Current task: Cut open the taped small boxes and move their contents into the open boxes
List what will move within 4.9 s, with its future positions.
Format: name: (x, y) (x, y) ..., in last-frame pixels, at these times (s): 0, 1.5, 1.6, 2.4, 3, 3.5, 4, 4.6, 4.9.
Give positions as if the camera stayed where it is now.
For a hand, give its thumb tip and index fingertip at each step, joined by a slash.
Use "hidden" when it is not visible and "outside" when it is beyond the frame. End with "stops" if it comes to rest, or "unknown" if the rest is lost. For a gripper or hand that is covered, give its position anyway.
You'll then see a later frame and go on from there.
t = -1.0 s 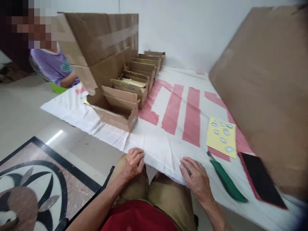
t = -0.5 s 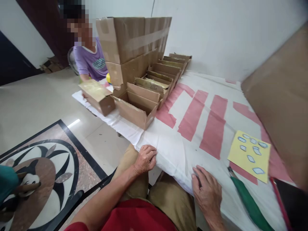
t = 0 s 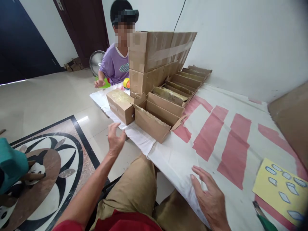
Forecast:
open cardboard box with notched flaps: (156, 118) (157, 118) (157, 116) (158, 116) (160, 116) (166, 107) (170, 102) stops
small box with smooth tape: (121, 106) (121, 106) (121, 106) (121, 106) (121, 106) (121, 106) (121, 106) (125, 105) (145, 116)
left hand: (123, 131)/(122, 124) (154, 133)/(143, 122) (154, 133)/(142, 121) (155, 132)/(143, 121) (154, 132)/(143, 120) (162, 122)/(152, 112) (166, 119)/(158, 109) (112, 94)/(110, 95) (134, 112)/(130, 109)
right hand: (192, 175)/(191, 170) (160, 139)/(172, 127) (159, 138)/(173, 126) stops

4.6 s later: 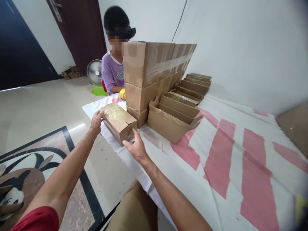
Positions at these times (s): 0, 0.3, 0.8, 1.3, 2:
small box with smooth tape: (118, 123) (142, 138) (214, 192) (204, 188) (197, 188)
left hand: (103, 110)/(101, 110) (128, 134)/(124, 128) (187, 190)/(176, 167) (183, 181)/(174, 168) (182, 185)/(175, 171)
right hand: (124, 142)/(131, 129) (153, 158)/(161, 144) outside/(251, 219) outside/(243, 216) outside

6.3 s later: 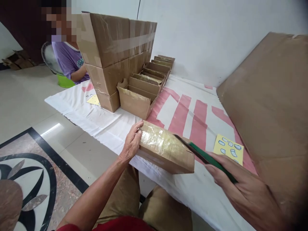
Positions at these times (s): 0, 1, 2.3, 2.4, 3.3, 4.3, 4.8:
small box with smooth tape: (166, 148) (164, 148) (164, 157) (162, 157) (166, 148) (179, 164) (179, 164)
green utility knife: hidden (172, 142) hidden hidden (211, 184) stops
yellow snack box: hidden hidden (162, 153) (162, 153) (162, 153) (210, 140) (284, 126)
left hand: (140, 130)/(143, 123) (138, 132)/(142, 124) (131, 152)/(132, 151) (128, 153)/(132, 154) (144, 146)/(146, 137) (157, 140)/(155, 113) (196, 108)/(181, 84)

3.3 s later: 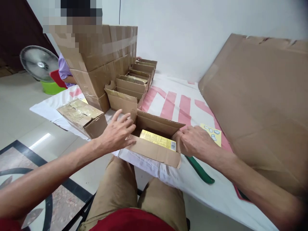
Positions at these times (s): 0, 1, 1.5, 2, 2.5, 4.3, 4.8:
small box with smooth tape: (155, 139) (160, 147) (160, 147) (160, 147) (160, 147) hidden hidden
yellow snack box: (158, 141) (176, 122) (204, 103) outside (136, 86) hidden (130, 98)
left hand: (135, 140)/(137, 132) (142, 131)/(139, 108) (163, 99)/(155, 82) outside (117, 84)/(114, 76) unknown
right hand: (185, 138)/(182, 140) (192, 129)/(189, 106) (235, 118)/(228, 95) (296, 0)/outside (149, 88)/(157, 72) unknown

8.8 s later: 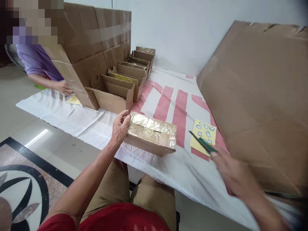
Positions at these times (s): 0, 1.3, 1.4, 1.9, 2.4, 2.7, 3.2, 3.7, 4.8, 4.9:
green utility knife: (206, 145) hidden hidden (190, 163) stops
green and white drink carton: hidden hidden hidden (150, 135) (146, 132) (144, 131) (158, 133) (164, 139) (209, 21) (203, 28)
left hand: (129, 116)/(129, 112) (134, 135)/(143, 135) (138, 136)/(144, 137) (139, 139)/(135, 143) (149, 136)/(140, 137) (135, 137)/(131, 126) (142, 143)/(139, 117) (152, 142)/(149, 123) outside/(170, 18) outside/(167, 29)
right hand: (207, 154)/(202, 147) (161, 145)/(158, 146) (157, 139)/(153, 140) (163, 133)/(160, 130) (151, 137)/(152, 133) (145, 137)/(147, 132) (160, 139)/(149, 120) (181, 153)/(181, 123) (243, 7)/(225, 29) (237, 10)/(217, 36)

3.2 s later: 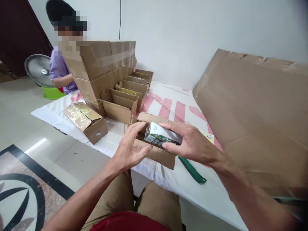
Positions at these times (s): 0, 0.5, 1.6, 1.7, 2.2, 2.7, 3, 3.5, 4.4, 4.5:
green and white drink carton: (163, 136) (168, 140) (193, 65) (190, 68) (135, 94) (114, 117) (114, 118) (114, 120) stops
left hand: (149, 145)/(146, 124) (159, 142)/(155, 129) (174, 41)/(169, 60) (174, 53)/(168, 66) (121, 94)/(120, 93) (114, 114)/(115, 117) unknown
right hand: (164, 142)/(154, 126) (181, 153)/(180, 129) (212, 58)/(204, 68) (210, 59)/(200, 71) (144, 104)/(146, 95) (122, 119)/(123, 112) (135, 116)/(135, 113) (151, 167)/(143, 165) (152, 178)/(148, 180) (194, 174)/(188, 173)

